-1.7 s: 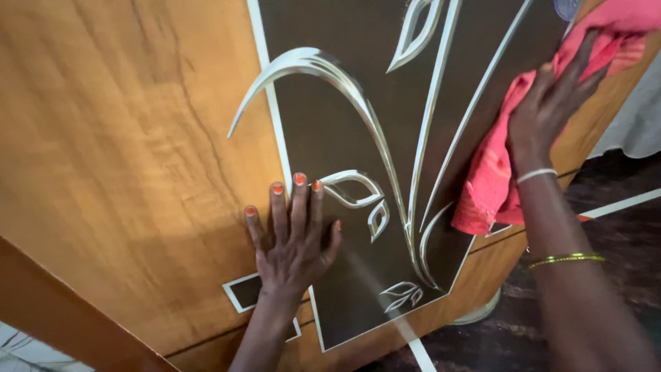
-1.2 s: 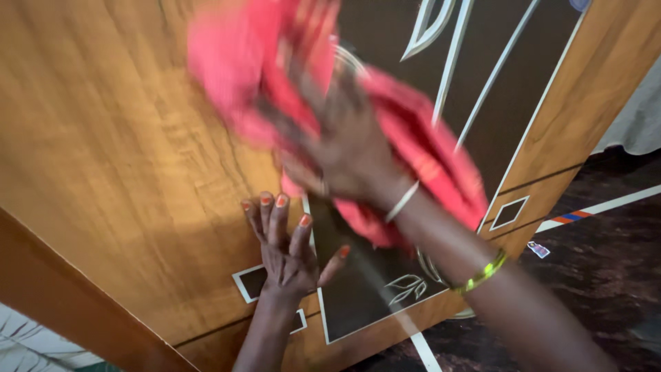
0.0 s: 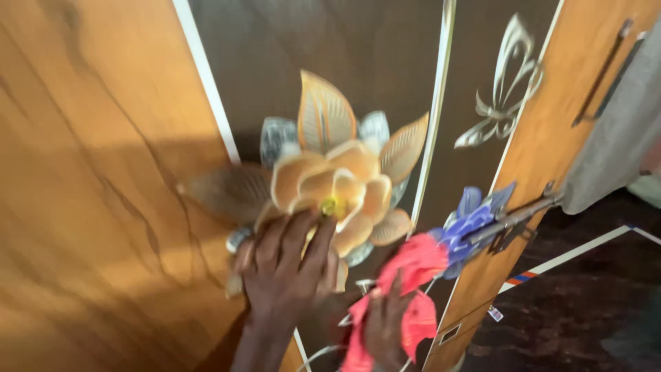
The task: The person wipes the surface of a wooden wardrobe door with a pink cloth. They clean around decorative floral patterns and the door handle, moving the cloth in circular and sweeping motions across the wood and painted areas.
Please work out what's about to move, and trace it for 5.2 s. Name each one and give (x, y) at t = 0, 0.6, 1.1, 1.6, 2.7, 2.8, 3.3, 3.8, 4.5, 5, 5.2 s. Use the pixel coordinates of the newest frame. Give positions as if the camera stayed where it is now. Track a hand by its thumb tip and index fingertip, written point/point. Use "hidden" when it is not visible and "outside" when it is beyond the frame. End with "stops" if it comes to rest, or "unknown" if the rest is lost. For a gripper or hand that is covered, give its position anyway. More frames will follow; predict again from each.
pink cloth: (401, 292) (397, 246) (453, 203) (408, 217) (279, 239) (250, 229) (307, 295) (419, 207) (152, 180) (377, 103) (336, 189)
left hand: (324, 236)/(327, 211) (346, 283)/(348, 261) (283, 275)/(270, 250) (288, 298)/(268, 268) (273, 350)/(240, 333) (245, 357)/(209, 334) (140, 299)/(116, 261) (227, 256)/(203, 212) (234, 324)/(180, 326) (237, 233)/(216, 193) (253, 222)/(221, 180)
right hand: (374, 297)/(381, 280) (368, 251)/(386, 223) (433, 191)/(462, 167) (382, 218)/(400, 191) (268, 258)/(245, 234) (231, 257)/(196, 240) (265, 317)/(243, 308) (389, 209)/(411, 182) (141, 238)/(88, 204) (323, 98)/(336, 43) (299, 193)/(307, 152)

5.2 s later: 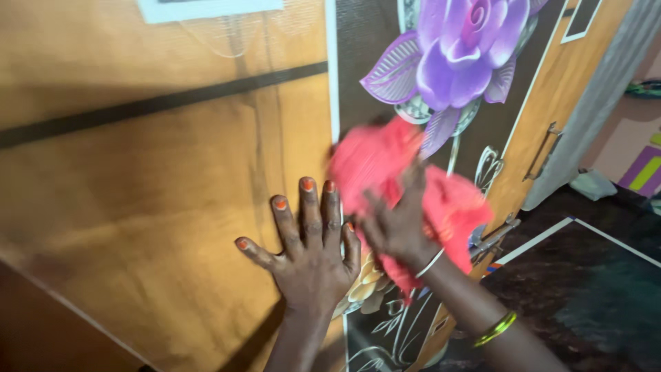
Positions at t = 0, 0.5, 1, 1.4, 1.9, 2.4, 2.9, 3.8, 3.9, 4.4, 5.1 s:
pink cloth: (408, 196) (504, 172) (478, 114) (400, 148) (536, 78) (482, 221) (518, 165) (517, 171) (527, 156) (490, 240) (494, 208)
left hand: (343, 224)/(324, 185) (391, 216)/(392, 179) (393, 227)/(382, 194) (402, 230)/(384, 201) (460, 169)/(468, 123) (469, 181)/(486, 142) (479, 184)/(482, 148) (475, 178)/(494, 145) (476, 178)/(494, 145) (477, 183)/(489, 148) (488, 186)/(494, 149)
right hand: (368, 202)/(385, 165) (484, 153)/(506, 128) (435, 126)/(456, 85) (376, 162)/(371, 122) (519, 45)/(545, 11) (484, 194)/(498, 179) (507, 149)/(520, 130) (517, 137)/(540, 120) (526, 126)/(547, 109) (484, 221)/(497, 207) (474, 221)/(474, 194)

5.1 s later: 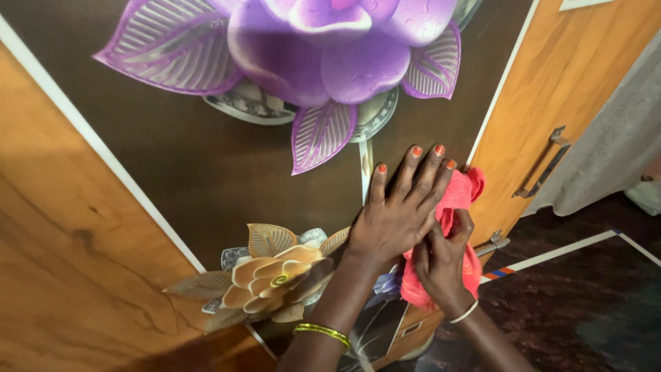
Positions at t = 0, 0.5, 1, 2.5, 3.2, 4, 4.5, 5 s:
pink cloth: (449, 232) (520, 152) (513, 142) (329, 162) (263, 239) (66, 220) (330, 248) (408, 169)
left hand: (436, 207)/(447, 162) (453, 220)/(465, 179) (455, 231)/(467, 195) (270, 307)/(277, 265) (209, 329)/(218, 302) outside (159, 132)/(71, 13) (162, 127)/(67, 26)
right hand: (424, 242)/(428, 212) (500, 162)/(519, 121) (482, 155)/(492, 124) (308, 182)/(289, 157) (234, 265)/(198, 257) (17, 283)/outside (295, 285)/(267, 272) (373, 179)/(375, 134)

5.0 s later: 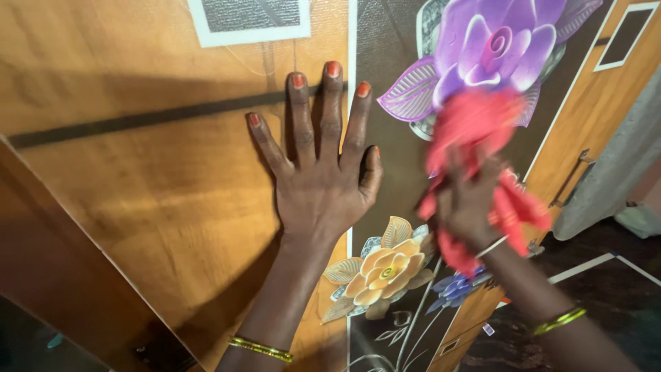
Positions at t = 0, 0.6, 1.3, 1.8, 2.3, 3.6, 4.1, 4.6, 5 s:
pink cloth: (480, 176) (422, 118) (415, 61) (248, 178) (431, 112) (529, 92) (567, 77) (574, 127) (605, 105)
left hand: (369, 142)/(361, 85) (357, 160)/(327, 127) (279, 198)/(169, 216) (245, 255)/(144, 252) (388, 166)/(349, 127) (436, 155)/(435, 107) (490, 168)/(501, 121) (514, 175)/(531, 132) (517, 175)/(537, 135)
right hand: (447, 187)/(454, 151) (397, 149)/(387, 105) (344, 75)/(312, 31) (233, 225)/(183, 206) (401, 148)/(379, 110) (504, 62)/(534, 8) (558, 25)/outside (552, 128)/(567, 87) (600, 90)/(617, 46)

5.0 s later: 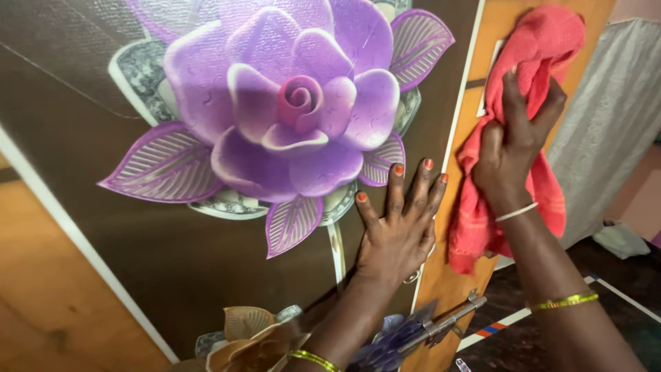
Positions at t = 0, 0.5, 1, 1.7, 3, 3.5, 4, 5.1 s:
pink cloth: (511, 139) (533, 125) (499, 127) (501, 138) (447, 290) (458, 271) (470, 255) (481, 263)
left hand: (429, 218)/(442, 175) (429, 219)/(441, 175) (430, 220)/(439, 174) (431, 215)/(441, 171) (429, 225)/(446, 183) (430, 231)/(454, 188) (439, 229)/(456, 187) (442, 241)/(468, 211)
right hand: (505, 122)/(514, 74) (535, 96)/(548, 52) (492, 105)/(505, 53) (513, 92)/(522, 46) (448, 268)/(469, 244) (451, 257)/(471, 230) (459, 241)/(483, 213) (484, 228)/(506, 223)

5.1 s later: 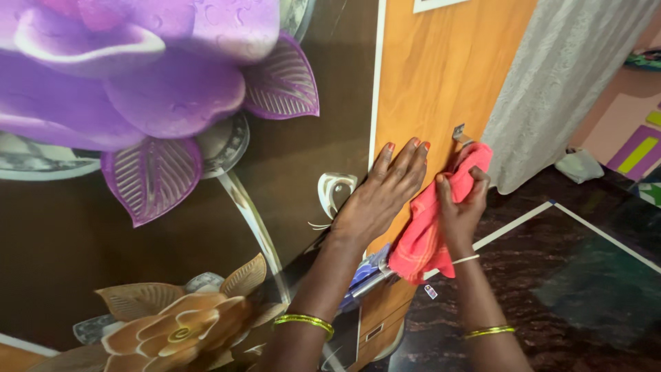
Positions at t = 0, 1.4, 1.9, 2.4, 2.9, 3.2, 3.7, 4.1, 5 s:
pink cloth: (439, 212) (498, 196) (495, 189) (515, 193) (525, 197) (520, 194) (512, 170) (427, 245) (413, 255)
left hand: (396, 192)/(422, 157) (395, 189)/(422, 156) (399, 190)/(424, 156) (398, 189)/(425, 156) (400, 189)/(425, 155) (399, 190)/(424, 156) (399, 191)/(425, 156) (402, 189)/(426, 155) (412, 192)/(433, 157)
right hand: (443, 175)/(466, 168) (492, 150)/(472, 135) (503, 152)/(481, 136) (500, 152)/(482, 127) (490, 135)/(468, 133) (481, 142)/(467, 127) (505, 123)/(511, 106) (428, 224)/(460, 205) (424, 228)/(435, 203)

